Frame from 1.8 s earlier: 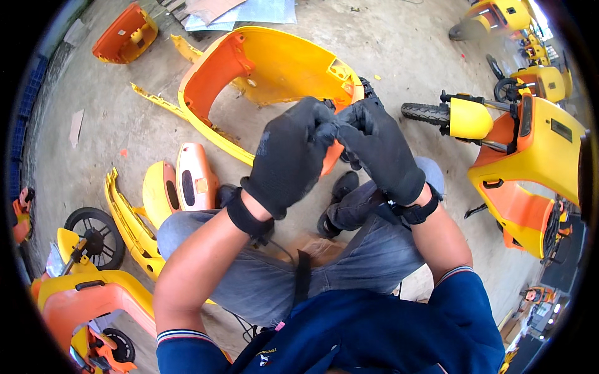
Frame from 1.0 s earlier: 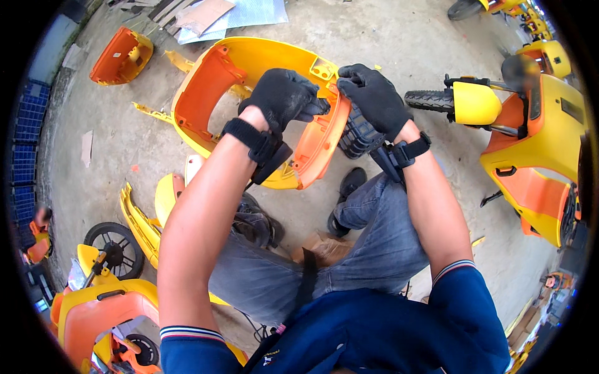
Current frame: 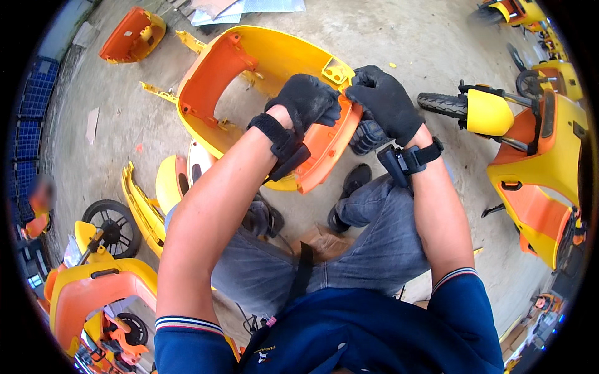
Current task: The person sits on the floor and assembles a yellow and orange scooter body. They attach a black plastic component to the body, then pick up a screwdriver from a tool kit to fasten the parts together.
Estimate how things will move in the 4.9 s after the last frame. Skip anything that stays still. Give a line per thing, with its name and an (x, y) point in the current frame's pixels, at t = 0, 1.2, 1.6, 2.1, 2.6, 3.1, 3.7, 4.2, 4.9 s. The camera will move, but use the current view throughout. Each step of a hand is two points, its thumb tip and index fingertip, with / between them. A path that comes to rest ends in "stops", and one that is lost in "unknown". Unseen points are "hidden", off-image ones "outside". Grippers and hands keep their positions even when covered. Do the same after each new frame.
left hand: (336, 96)/(338, 100) (339, 95)/(342, 99) (340, 94)/(342, 102) (341, 99)/(338, 106) (340, 97)/(339, 109) (340, 109)/(339, 112) (338, 110)/(336, 115) stops

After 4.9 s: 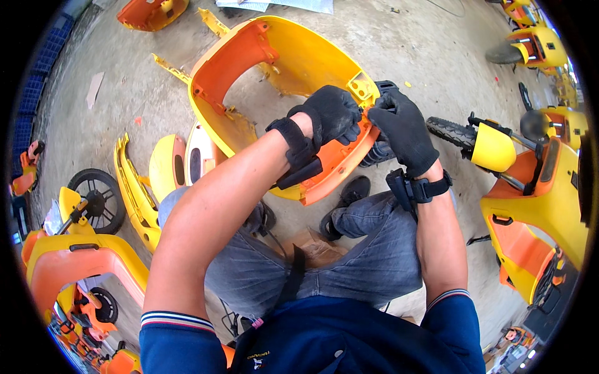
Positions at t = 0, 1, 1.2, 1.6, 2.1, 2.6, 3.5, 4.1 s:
left hand: (356, 120)/(352, 125) (356, 117)/(350, 119) (358, 117)/(353, 117) (357, 117)/(350, 105) (351, 115)/(360, 87) (352, 114)/(360, 92) (358, 110)/(365, 90) (322, 100)/(333, 89)

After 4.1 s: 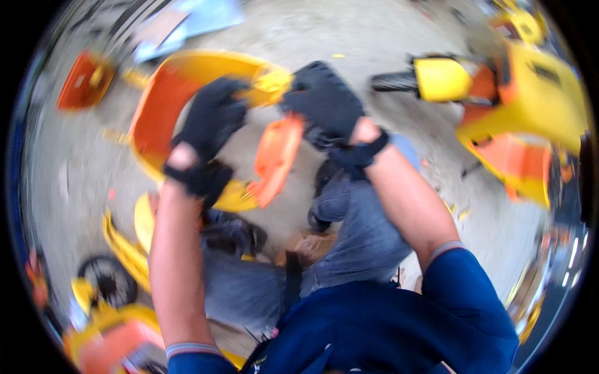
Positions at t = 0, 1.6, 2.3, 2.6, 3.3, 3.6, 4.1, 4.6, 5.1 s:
yellow and orange scooter body shell: (217, 126) (237, 121) (226, 117) (238, 116) (234, 120) (220, 117) (221, 119) (222, 120) (217, 123)
brown cardboard tray of fasteners: hidden (443, 286) (429, 283) (429, 278) (428, 231) (409, 222) (405, 217) stops
left hand: (243, 108)/(249, 94) (280, 138)/(281, 132) (288, 146)/(286, 141) (310, 164)/(308, 165) (283, 129)/(280, 94) (258, 154)/(251, 124) (263, 161)/(254, 133) (270, 164)/(261, 135) (281, 169)/(272, 141)
right hand: (290, 97)/(296, 97) (416, 279)/(416, 281) (410, 277)/(412, 278) (413, 263)/(416, 261) (382, 200)/(379, 202) (386, 219)/(386, 219) (387, 208)/(386, 209) (377, 210)/(379, 207) (375, 219)/(377, 213)

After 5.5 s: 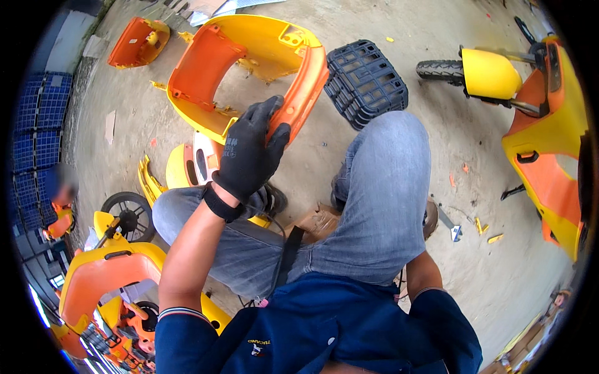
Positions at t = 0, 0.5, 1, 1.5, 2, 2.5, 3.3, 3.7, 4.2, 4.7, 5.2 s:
small black metal clip: hidden hidden hidden hidden (437, 189) (399, 160) (318, 120) (289, 79) hidden hidden hidden
left hand: (284, 128)/(280, 102) (263, 129)/(262, 110) (254, 119)/(251, 99) (260, 121)/(257, 101) (275, 113)/(278, 91) (356, 169)/(373, 142) (308, 132)/(305, 108) (284, 90)/(284, 68) (283, 55)/(289, 54) (307, 87)/(306, 88) (316, 90)/(311, 89)
right hand: (405, 215)/(408, 209) (404, 213)/(404, 205) (404, 219)/(405, 216) (404, 213)/(409, 208) (434, 191)/(432, 186) (405, 176)/(403, 152) (328, 136)/(333, 120) (302, 91)/(302, 82) (312, 45)/(329, 35) (312, 74)/(318, 66) (313, 76)/(319, 66)

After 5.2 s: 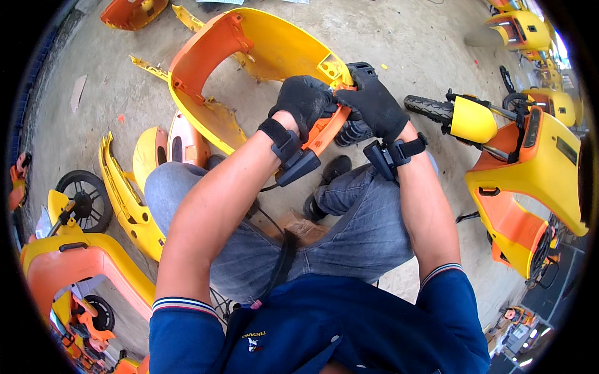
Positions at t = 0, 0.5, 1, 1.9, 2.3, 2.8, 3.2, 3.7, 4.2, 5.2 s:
left hand: (333, 106)/(327, 103) (335, 100)/(331, 96) (335, 101)/(331, 96) (331, 94)/(334, 99) (331, 90)/(334, 97) (333, 92)/(331, 101) (332, 96)/(331, 102) (329, 97)/(329, 105) (328, 97)/(327, 103) (327, 109)/(330, 106)
right hand: (337, 93)/(340, 84) (337, 93)/(341, 84) (338, 94)/(348, 62) (342, 93)/(345, 60) (343, 92)/(344, 59) (342, 66)/(341, 59) (341, 74)/(337, 63) (339, 77)/(338, 67) (338, 75)/(338, 64) (335, 87)/(331, 80)

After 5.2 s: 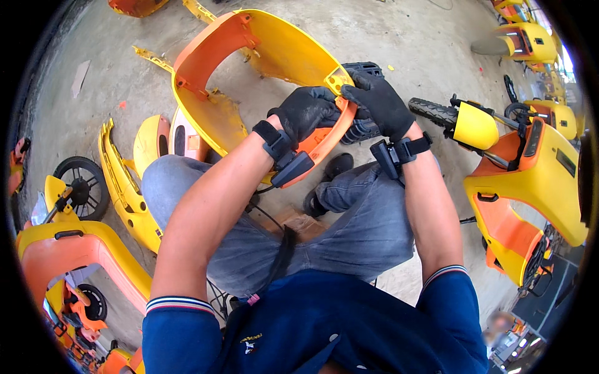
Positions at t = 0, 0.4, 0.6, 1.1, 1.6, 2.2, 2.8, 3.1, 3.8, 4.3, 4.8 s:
yellow and orange scooter body shell: (264, 92) (262, 97) (254, 92) (209, 56) (197, 65) (207, 36) (200, 50) (201, 46) (217, 46) (239, 89) (243, 88)
left hand: (336, 112)/(339, 109) (305, 93)/(312, 75) (318, 154)/(323, 113) (237, 78)/(229, 45) (231, 67)/(221, 50) (240, 82)/(234, 63) (234, 94)/(230, 79) (237, 97)/(229, 81) (257, 114)/(252, 90) (285, 174)/(279, 148) (294, 164)/(289, 133)
right hand: (346, 90)/(342, 83) (348, 90)/(344, 81) (352, 92)/(347, 73) (388, 62)/(369, 47) (329, 80)/(314, 62) (262, 95)/(261, 89) (261, 93)/(257, 89) (274, 90)/(273, 86) (331, 60)/(329, 58) (350, 95)/(344, 87) (351, 109)/(346, 99)

